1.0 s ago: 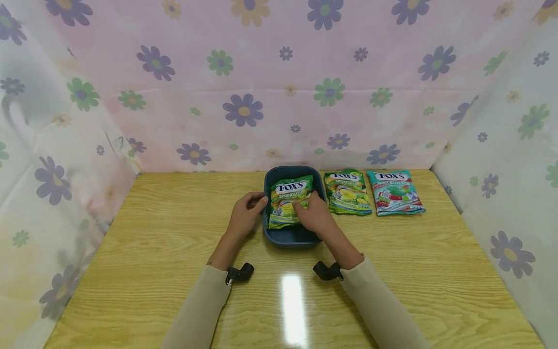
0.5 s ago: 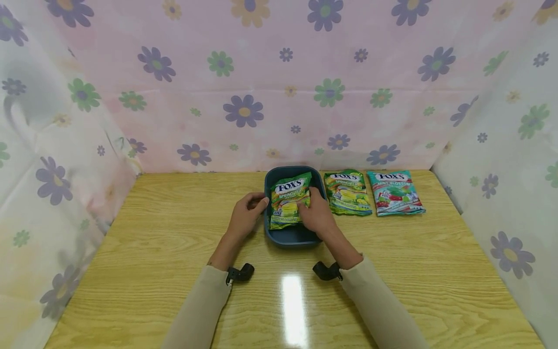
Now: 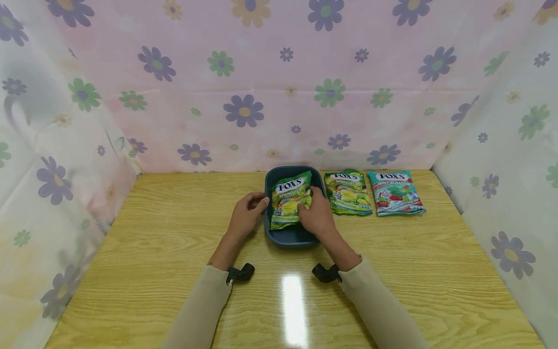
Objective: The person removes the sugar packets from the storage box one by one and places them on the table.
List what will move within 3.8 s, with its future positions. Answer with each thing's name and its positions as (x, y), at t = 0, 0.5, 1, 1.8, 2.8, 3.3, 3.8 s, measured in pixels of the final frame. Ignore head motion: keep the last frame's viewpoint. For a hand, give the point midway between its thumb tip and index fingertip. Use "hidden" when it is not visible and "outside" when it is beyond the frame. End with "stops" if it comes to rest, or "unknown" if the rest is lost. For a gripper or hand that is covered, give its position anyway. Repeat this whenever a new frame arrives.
green Fox's candy packet: (291, 200) (293, 198) (295, 194) (300, 193) (314, 201) (325, 208) (333, 216)
right hand: (300, 194) (301, 192) (304, 189) (311, 189) (328, 198) (341, 207) (349, 214)

